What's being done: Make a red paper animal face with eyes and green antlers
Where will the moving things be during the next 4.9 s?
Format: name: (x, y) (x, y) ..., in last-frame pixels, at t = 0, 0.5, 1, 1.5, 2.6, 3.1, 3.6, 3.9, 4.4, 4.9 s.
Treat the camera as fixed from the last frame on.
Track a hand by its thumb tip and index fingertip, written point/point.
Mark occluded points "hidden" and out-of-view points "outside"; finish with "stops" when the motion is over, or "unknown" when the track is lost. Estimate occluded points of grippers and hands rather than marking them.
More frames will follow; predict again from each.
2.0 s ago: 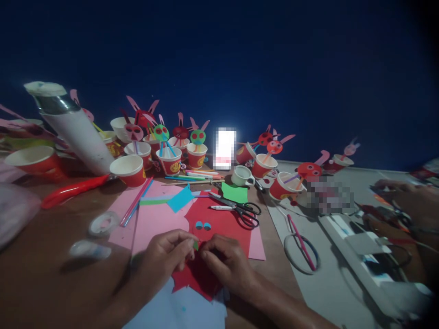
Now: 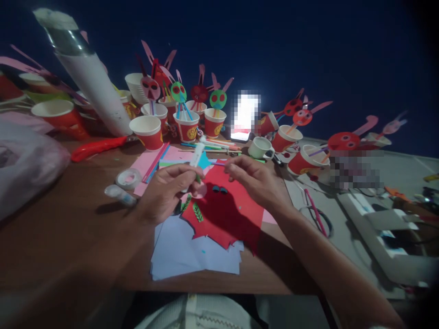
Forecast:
white marker pen: (195, 159) (189, 152) (172, 150) (180, 155) (179, 154) (201, 178) (204, 183) (202, 187) (199, 192) (197, 191)
black marker cap: (178, 208) (178, 208) (178, 208) (178, 208) hidden (230, 157) (222, 165) (217, 173) (212, 181) (210, 181)
black-handled scissors: hidden (253, 178) (246, 177) (246, 180) (256, 191) stops
left hand: (197, 175)/(201, 177) (194, 173)/(196, 174) (178, 168)/(181, 168) (184, 173)/(187, 172) (177, 168)/(180, 172) (194, 191)/(196, 199) (196, 196)/(197, 203) (198, 197)/(201, 204) (197, 201)/(198, 210) (197, 201)/(199, 207)
right hand: (230, 167)/(227, 171) (256, 167)/(252, 168) (248, 182)/(249, 176) (252, 184)/(246, 180) (180, 204)/(178, 204) (236, 156)/(236, 159) (225, 162)/(225, 164) (220, 169)/(219, 172) (213, 177)/(212, 182) (212, 178)/(210, 182)

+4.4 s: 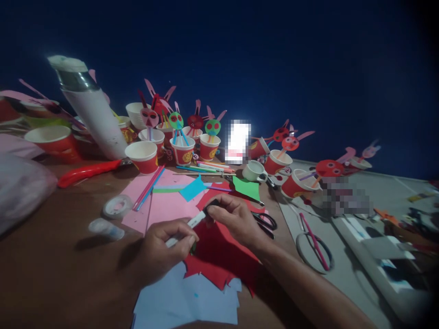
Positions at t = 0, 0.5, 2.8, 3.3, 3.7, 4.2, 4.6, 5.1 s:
white marker pen: (194, 222) (191, 221) (193, 199) stops
black marker cap: (207, 210) (206, 210) (213, 202) stops
translucent glue stick: (108, 229) (108, 229) (108, 229) (110, 226) (215, 232) (230, 214) (236, 215) (247, 213)
clear glue cap: (95, 227) (95, 227) (95, 227) (99, 223) (205, 223) (225, 207) (231, 212) (234, 211)
green patterned paper antler strip: (193, 248) (193, 248) (193, 248) (193, 248) (193, 243) (193, 238) stops

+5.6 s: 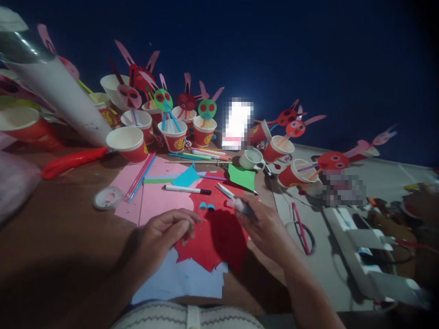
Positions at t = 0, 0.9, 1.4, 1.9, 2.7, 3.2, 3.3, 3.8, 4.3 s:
translucent glue stick: (246, 210) (201, 219) (201, 219) (199, 218) (202, 220) (200, 212) (214, 204) (234, 217) (238, 228)
green patterned paper antler strip: (188, 232) (202, 234) (198, 232) (195, 230) (198, 234) (195, 226) (197, 228) (200, 211) (206, 210)
left hand: (189, 223)/(194, 229) (188, 231)/(192, 234) (183, 228)/(188, 232) (182, 225)/(188, 228) (186, 230)/(193, 235) (185, 223)/(189, 226) (187, 222)/(191, 227) (186, 213)/(196, 212) (178, 217)/(198, 208)
right hand: (239, 212)/(233, 198) (200, 230)/(199, 248) (199, 236)/(199, 241) (197, 236)/(198, 240) (207, 218)/(202, 247) (198, 223)/(202, 216) (213, 214)/(216, 209) (227, 226)/(233, 214) (218, 238)/(220, 224)

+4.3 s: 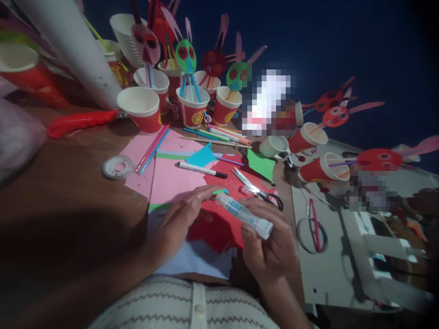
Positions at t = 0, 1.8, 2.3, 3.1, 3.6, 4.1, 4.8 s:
green patterned paper antler strip: (217, 193) hidden (219, 197) (212, 200) (213, 202) (212, 200) (211, 198)
left hand: (198, 197)/(217, 189) (204, 199)/(223, 196) (207, 204)/(220, 196) (216, 207)/(223, 198) (214, 205)/(220, 205) (210, 201)/(215, 208) (209, 197)/(215, 202)
right hand: (243, 226)/(250, 211) (240, 222)/(248, 209) (243, 218)/(247, 207) (234, 224)/(238, 211) (233, 223)/(237, 211) (232, 225)/(237, 213) (237, 223)/(244, 212)

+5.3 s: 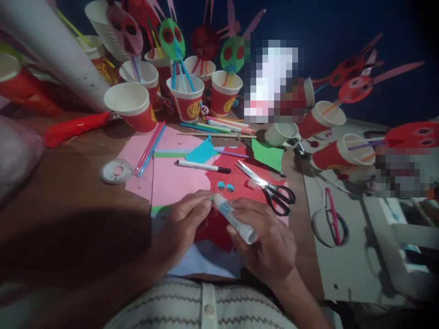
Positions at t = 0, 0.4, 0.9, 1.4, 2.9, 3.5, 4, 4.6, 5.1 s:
translucent glue stick: (235, 218) (238, 216) (260, 210) (246, 218) (207, 199) stops
green patterned paper antler strip: (211, 201) (211, 200) (221, 194) (213, 200) (218, 221) (218, 223) (218, 222) (212, 216) (212, 210)
left hand: (211, 201)/(221, 195) (210, 203)/(219, 201) (207, 198)/(216, 194) (210, 204)/(212, 203) (213, 222)/(219, 221) (212, 223)/(218, 223) (212, 222)/(217, 220) (210, 215)/(214, 215) (209, 210)/(214, 210)
right hand: (229, 231)/(232, 217) (232, 225)/(237, 210) (256, 219)/(262, 207) (244, 227)/(248, 213) (228, 206)/(215, 231) (228, 207)/(218, 240) (226, 213)/(214, 233) (217, 222)/(228, 202) (256, 185)/(257, 180)

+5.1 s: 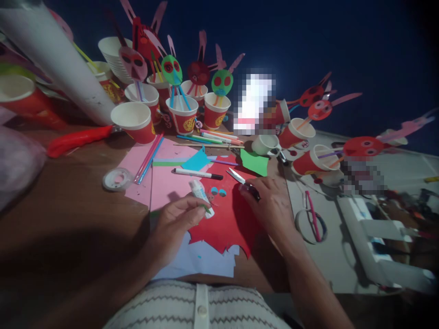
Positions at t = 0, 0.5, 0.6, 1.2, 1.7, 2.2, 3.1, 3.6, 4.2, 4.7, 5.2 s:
translucent glue stick: (202, 198) (217, 216) (219, 220) (222, 221) (219, 224) (230, 165) (224, 160) stops
clear glue cap: (244, 188) (237, 196) (235, 196) (230, 205) (226, 211) (240, 157) (230, 155) stops
green patterned paper antler strip: (206, 209) (222, 239) (224, 244) (225, 249) (224, 248) (207, 221) (206, 212) (210, 211) (217, 199) (219, 197) (216, 207)
left hand: (204, 210)/(209, 210) (218, 237)/(221, 243) (219, 241)/(223, 247) (220, 243)/(225, 251) (219, 244)/(223, 251) (205, 220)/(210, 230) (203, 209)/(209, 213) (205, 209)/(210, 208) (204, 208)/(217, 199) (210, 218)/(216, 197) (210, 210)/(214, 206)
right hand: (245, 189)/(246, 184) (241, 200)/(236, 187) (240, 200)/(233, 186) (235, 208)/(231, 199) (228, 218)/(226, 207) (241, 164)/(242, 155) (233, 165)/(236, 144) (222, 213)/(214, 212) (213, 211)/(219, 205) (222, 205)/(220, 202) (222, 206)/(223, 211)

